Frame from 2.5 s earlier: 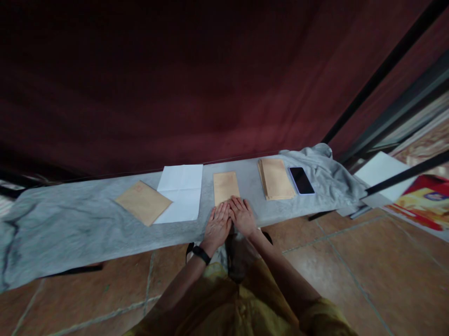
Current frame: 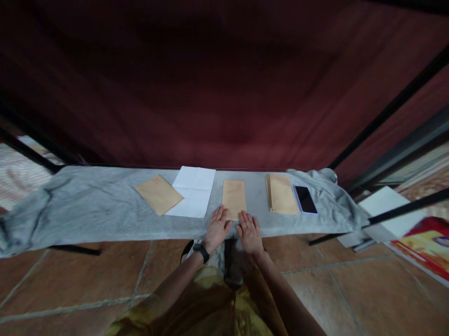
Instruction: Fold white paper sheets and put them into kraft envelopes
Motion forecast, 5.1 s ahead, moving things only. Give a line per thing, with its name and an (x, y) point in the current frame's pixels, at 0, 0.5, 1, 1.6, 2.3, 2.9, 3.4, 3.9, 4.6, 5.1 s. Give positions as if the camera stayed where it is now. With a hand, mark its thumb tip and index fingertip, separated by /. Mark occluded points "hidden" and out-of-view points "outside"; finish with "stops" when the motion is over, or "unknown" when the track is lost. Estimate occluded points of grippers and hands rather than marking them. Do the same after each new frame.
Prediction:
kraft envelope: (234, 200) (234, 198) (243, 192) (237, 201) stops
left hand: (230, 222)/(228, 211) (228, 212)/(230, 206) (238, 211)/(234, 204) (229, 217)/(228, 207) (244, 201)/(244, 192) (249, 194)/(247, 185) (248, 204)/(249, 196) (248, 214)/(250, 205) (239, 220)/(249, 216) (241, 219)/(249, 214)
right hand: (239, 228)/(240, 215) (238, 226)/(239, 214) (246, 212)/(239, 215) (247, 220)/(242, 217) (242, 226)/(243, 214) (241, 225)/(243, 210) (244, 226)/(241, 215) (247, 226)/(240, 218) (245, 205)/(240, 201) (240, 196)/(239, 189)

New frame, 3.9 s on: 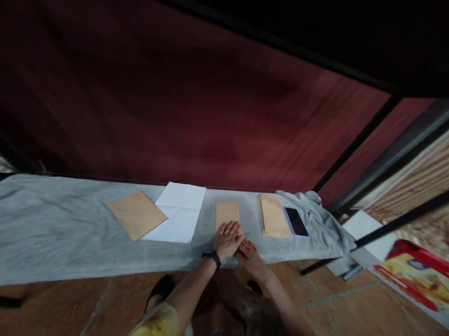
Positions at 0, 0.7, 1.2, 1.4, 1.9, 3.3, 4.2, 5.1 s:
left hand: (241, 238)/(243, 227) (231, 245)/(242, 241) (234, 244)/(243, 238) (238, 244)/(243, 241) (246, 261)/(245, 240) (232, 241)/(233, 237) (233, 230)/(231, 215) (227, 222)/(233, 208)
right hand: (240, 253)/(232, 243) (239, 228)/(233, 222) (233, 217)/(231, 209) (236, 214)/(233, 208) (233, 222)/(231, 213) (233, 236)/(233, 222) (236, 230)/(234, 218) (230, 216)/(229, 208)

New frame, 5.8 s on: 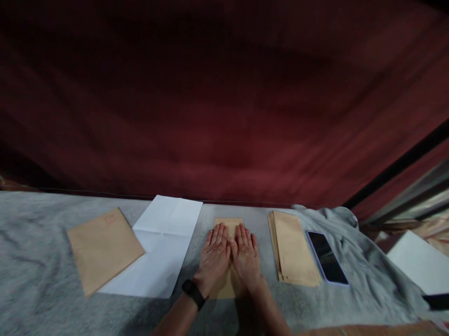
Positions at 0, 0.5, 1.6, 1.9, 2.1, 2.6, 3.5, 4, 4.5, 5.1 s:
left hand: (224, 246)/(227, 230) (224, 258)/(228, 238) (240, 281)/(242, 259) (240, 284)/(241, 260) (239, 290)/(238, 262) (234, 296)/(237, 269) outside/(258, 298) (233, 288)/(238, 264) (227, 287)/(241, 268) (234, 283)/(237, 259)
right hand: (234, 244)/(235, 230) (238, 257)/(240, 241) (243, 278)/(240, 256) (245, 279)/(241, 257) (246, 280)/(243, 258) (250, 290)/(245, 263) (240, 256)/(239, 240) (239, 270)/(241, 248) (238, 312)/(240, 278) (254, 320)/(244, 295)

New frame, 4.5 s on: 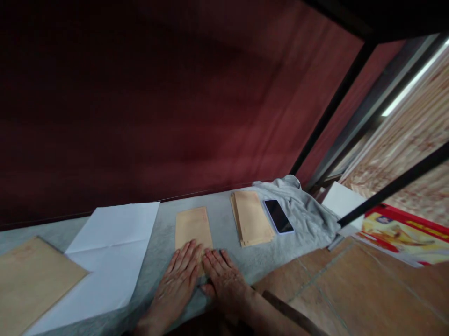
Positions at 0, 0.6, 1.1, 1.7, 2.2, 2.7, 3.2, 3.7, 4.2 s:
left hand: (192, 273)/(204, 251) (198, 266)/(200, 245) (216, 290)/(215, 262) (214, 290)/(217, 266) (221, 314)/(221, 275) (218, 327)/(222, 282) (201, 276)/(198, 251) (203, 283)/(196, 256) (194, 283)/(188, 256)
right hand: (204, 289)/(202, 260) (218, 288)/(207, 273) (211, 262)/(206, 253) (188, 280)/(183, 265) (201, 253)/(198, 239) (201, 243)/(199, 228) (201, 245)/(200, 229) (207, 255)/(200, 245) (204, 264)/(198, 249)

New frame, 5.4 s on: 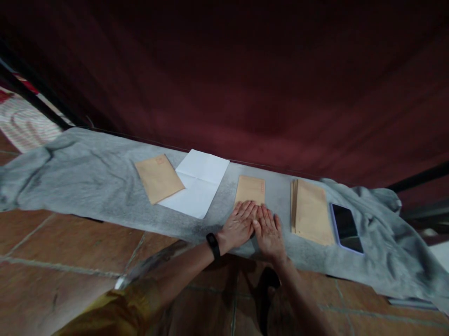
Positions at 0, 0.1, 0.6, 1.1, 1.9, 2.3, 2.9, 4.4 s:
left hand: (253, 224)/(258, 209) (253, 224)/(257, 208) (244, 213)/(247, 199) (261, 210)/(261, 197) (251, 200)/(246, 186) (252, 203)/(251, 189) (257, 214)/(255, 198) (251, 213)/(252, 198)
right hand: (256, 223)/(258, 208) (256, 223)/(258, 208) (255, 222)/(259, 207) (255, 222)/(256, 208) (255, 220)/(258, 207) (259, 223)/(260, 210) (262, 226)/(260, 213) (261, 232)/(260, 217)

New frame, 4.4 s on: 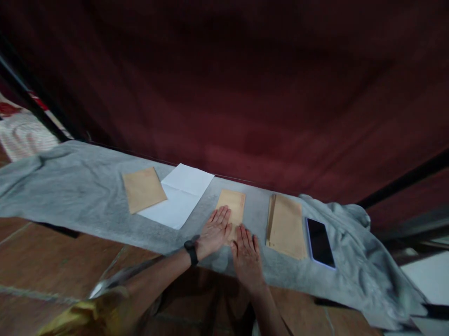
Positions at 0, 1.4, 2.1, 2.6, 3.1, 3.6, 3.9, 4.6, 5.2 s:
kraft envelope: (229, 216) (229, 216) (229, 216) (229, 216) (226, 215) (236, 204) (242, 202) (290, 222) (287, 228)
left hand: (229, 226)/(231, 211) (236, 230)/(239, 217) (233, 243)/(235, 225) (231, 242)/(234, 225) unknown
right hand: (235, 244)/(236, 230) (227, 246)/(230, 233) (238, 247)/(237, 231) (237, 241)/(236, 226) (217, 250)/(225, 225) (250, 231)/(260, 211) (248, 224)/(241, 225) (286, 235)/(283, 240) (277, 247)/(272, 243)

